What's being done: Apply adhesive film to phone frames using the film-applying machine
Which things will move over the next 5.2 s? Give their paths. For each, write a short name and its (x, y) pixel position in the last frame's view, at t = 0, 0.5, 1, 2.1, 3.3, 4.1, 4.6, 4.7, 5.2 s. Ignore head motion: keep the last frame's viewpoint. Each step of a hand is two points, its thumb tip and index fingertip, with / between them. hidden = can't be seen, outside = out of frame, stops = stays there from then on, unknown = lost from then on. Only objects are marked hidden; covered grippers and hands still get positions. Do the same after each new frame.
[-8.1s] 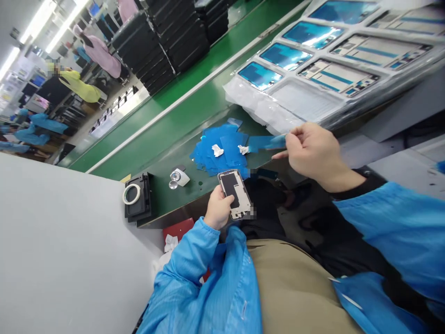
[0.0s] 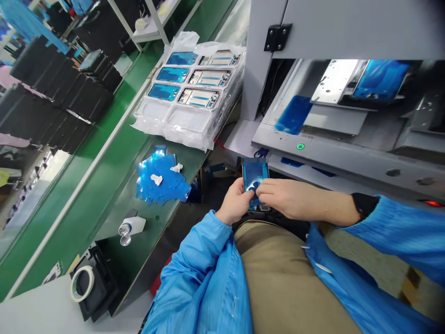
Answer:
phone frame: (256, 184) (252, 192) (199, 197) (69, 212) stops
blue film sheet: (256, 178) (260, 176) (229, 161) (204, 157) (169, 184) (175, 184) hidden hidden hidden
crumpled white wad: (156, 179) (156, 179) (156, 179) (156, 179) (152, 188) (163, 185) stops
crumpled white wad: (177, 168) (177, 168) (177, 168) (177, 168) hidden (179, 172) (192, 176) (200, 189) (204, 203)
left hand: (260, 193)/(256, 185) (250, 207)/(248, 194) (203, 204)/(202, 194) unknown
right hand: (268, 200)/(269, 209) (259, 170)/(258, 174) (236, 153)/(246, 154) (204, 167)/(202, 167) (174, 176)/(169, 173) (178, 175)/(178, 175) (185, 174)/(190, 173) (193, 186)/(197, 185) (198, 198)/(200, 199)

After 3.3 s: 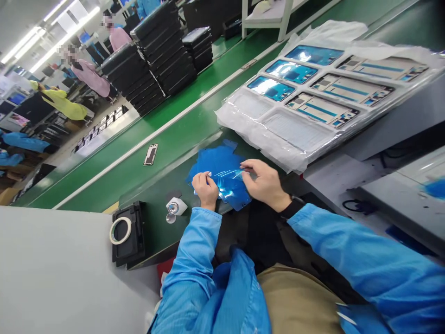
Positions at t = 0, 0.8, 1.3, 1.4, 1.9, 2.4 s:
crumpled white wad: (208, 175) (218, 177) (219, 177) (219, 176) (218, 176) (214, 174)
crumpled white wad: hidden (240, 172) (265, 184) (265, 202) (244, 213) (245, 210)
left hand: (206, 177)/(210, 174) (218, 178)/(221, 177) (219, 177)/(222, 177) (219, 177)/(222, 177) (218, 175)/(219, 175) (215, 174)/(215, 175)
right hand: (242, 176)/(237, 170) (239, 175)/(239, 175) (264, 181)/(266, 181) (263, 197)/(265, 197) (240, 206)/(242, 208) (242, 207)/(246, 208)

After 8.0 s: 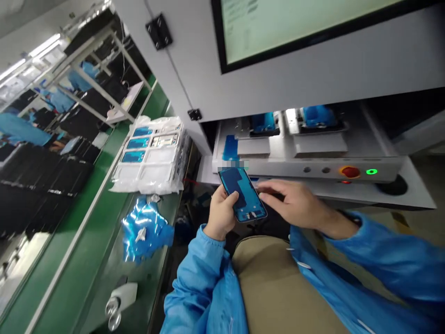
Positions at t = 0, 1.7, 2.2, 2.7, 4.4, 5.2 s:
phone frame: (242, 193) (186, 239) (175, 248) (159, 254) (27, 333) (27, 333)
blue film sheet: (242, 193) hidden hidden (185, 185) hidden hidden
phone frame: (133, 157) (133, 157) (133, 157) (133, 157) (129, 162) (122, 158)
left hand: (243, 192)/(240, 186) (217, 234)/(216, 218) (208, 248)/(207, 227) (193, 248)/(191, 242) (143, 163)/(141, 158) (136, 161)/(132, 160)

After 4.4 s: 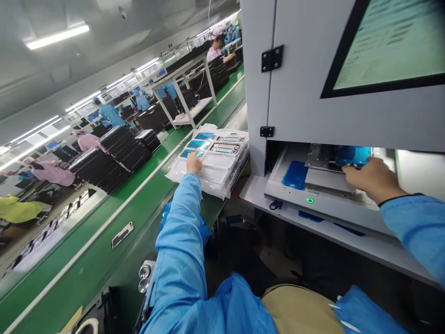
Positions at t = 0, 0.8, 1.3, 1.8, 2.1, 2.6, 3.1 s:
phone frame: (353, 156) (357, 154) (296, 204) (318, 209) (324, 208) (321, 201) (282, 220)
blue film sheet: (353, 156) (354, 154) (332, 184) (314, 209) (319, 209) (314, 202) (281, 225)
phone frame: (191, 153) (189, 148) (269, 156) (349, 151) (353, 151) (359, 153) (359, 153)
left hand: (201, 157)/(200, 153) (198, 153)/(195, 152) (263, 176)/(266, 163) (344, 162)/(355, 152) (355, 158)/(359, 151) (305, 165)/(302, 157) (282, 222)/(274, 213)
right hand: (342, 171)/(356, 165) (356, 156)/(364, 166) (315, 210)/(303, 202) (325, 207)/(310, 197) (328, 207)/(314, 197) (326, 206)/(321, 207) (306, 234)/(297, 227)

